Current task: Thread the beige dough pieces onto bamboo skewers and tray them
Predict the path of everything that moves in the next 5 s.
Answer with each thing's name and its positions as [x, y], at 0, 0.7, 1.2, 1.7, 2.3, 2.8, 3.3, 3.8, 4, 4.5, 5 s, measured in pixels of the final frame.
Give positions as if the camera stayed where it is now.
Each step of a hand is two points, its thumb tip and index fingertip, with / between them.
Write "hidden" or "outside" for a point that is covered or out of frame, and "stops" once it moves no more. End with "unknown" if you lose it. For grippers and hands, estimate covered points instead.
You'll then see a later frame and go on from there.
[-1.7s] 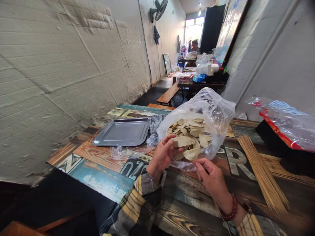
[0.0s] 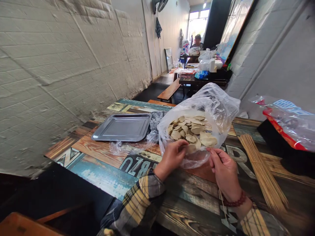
bamboo skewer with dough slice: [216, 170] [214, 169] [214, 171] [213, 172] [203, 180] stops
beige dough slice: [190, 149] [197, 146] hidden hidden hidden hidden hidden hidden hidden hidden hidden
beige dough slice: hidden hidden hidden [189, 138] [182, 141] [182, 140] [183, 140] [183, 142] [183, 141] [182, 143] [182, 144]
left hand: [186, 149]/[189, 147] [188, 149]/[191, 150] [191, 139]/[193, 133] [188, 142]/[187, 140] [183, 144]/[183, 138] [182, 144]/[181, 138] [182, 145]/[182, 139] [182, 146]/[184, 143] [182, 146]/[183, 141] [182, 141]/[181, 143] [179, 139]/[178, 141]
right hand: [209, 151]/[205, 151] [209, 150]/[204, 150] [208, 149]/[204, 151] [207, 152]/[202, 154] [193, 163]/[190, 165] stops

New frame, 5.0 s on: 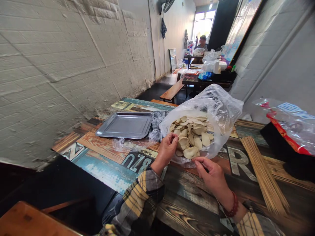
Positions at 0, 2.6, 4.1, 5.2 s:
left hand: [180, 138]/[179, 140] [187, 146]/[185, 144] [189, 146]/[185, 145] [185, 143]/[183, 147]

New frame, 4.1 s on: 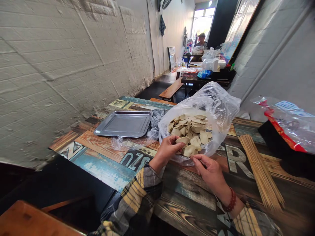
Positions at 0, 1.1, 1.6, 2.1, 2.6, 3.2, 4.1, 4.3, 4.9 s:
left hand: [187, 144]/[184, 144] [183, 141]/[181, 146] [185, 143]/[185, 148] [184, 142]/[187, 145] [184, 143]/[186, 148] [183, 138]/[188, 139] [185, 140]/[188, 141] [186, 143]/[187, 144] [187, 142]/[188, 144]

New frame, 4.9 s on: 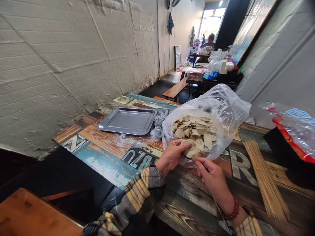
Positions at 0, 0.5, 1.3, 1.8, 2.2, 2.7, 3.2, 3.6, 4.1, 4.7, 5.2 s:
bamboo skewer with dough slice: [204, 179] [203, 181] [205, 180] [209, 177] [215, 176] [217, 176] [219, 172] [216, 174] [207, 179] stops
beige dough slice: [188, 144] [186, 145] [194, 146] [198, 142] [208, 139] [211, 137] [214, 136] [208, 137] [194, 144] [193, 145] hidden
beige dough slice: hidden hidden hidden hidden hidden hidden hidden [186, 141] [179, 132] [184, 138] [190, 143]
left hand: [192, 144]/[192, 145] [186, 137]/[187, 140] [196, 146]/[194, 151] [193, 141]/[193, 139] [188, 143]/[191, 141] [192, 152]/[192, 153] [202, 151]/[199, 151] [186, 134]/[187, 134] [182, 134]/[179, 126] [188, 140]/[191, 141] [197, 146]/[193, 152]
right hand: [195, 161]/[191, 160] [194, 163]/[189, 161] [196, 160]/[193, 166] [203, 156]/[200, 160] [211, 153]/[206, 154] [214, 151]/[208, 153] [216, 150]/[211, 151] [212, 152]/[207, 155] [201, 160]/[198, 166] [199, 159]/[195, 165] [197, 159]/[195, 164]

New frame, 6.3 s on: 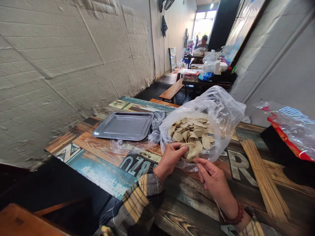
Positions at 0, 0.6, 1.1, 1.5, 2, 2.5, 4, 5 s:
bamboo skewer with dough slice: [205, 181] [206, 183] [206, 182] [215, 179] [212, 180] [210, 180] [207, 183] [207, 183]
beige dough slice: [188, 147] [188, 148] [189, 147] [187, 146] [195, 149] [195, 148] [193, 150] [190, 148]
left hand: [191, 148]/[190, 152] [189, 146]/[188, 151] [188, 145]/[189, 149] [185, 147]/[189, 143] [196, 155]/[195, 146] [197, 153]/[195, 155] [193, 152]/[191, 150] [190, 150]/[190, 147]
right hand: [197, 164]/[193, 161] [196, 166]/[191, 159] [198, 162]/[193, 161] [206, 158]/[200, 157] [204, 161]/[198, 162] [202, 160]/[197, 162] [198, 161]/[193, 162] [200, 163]/[194, 164]

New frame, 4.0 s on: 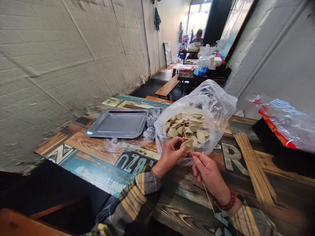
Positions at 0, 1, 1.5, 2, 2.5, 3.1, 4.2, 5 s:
beige dough slice: [187, 145] [184, 143] [181, 141] [180, 140] [181, 143] [188, 146] [187, 145] [179, 140]
left hand: [187, 147]/[185, 145] [184, 145]/[185, 142] [185, 143]/[183, 145] [182, 141]/[179, 146] [180, 142]/[179, 146] [192, 153]/[193, 144] [192, 150]/[189, 153] [183, 143]/[181, 146]

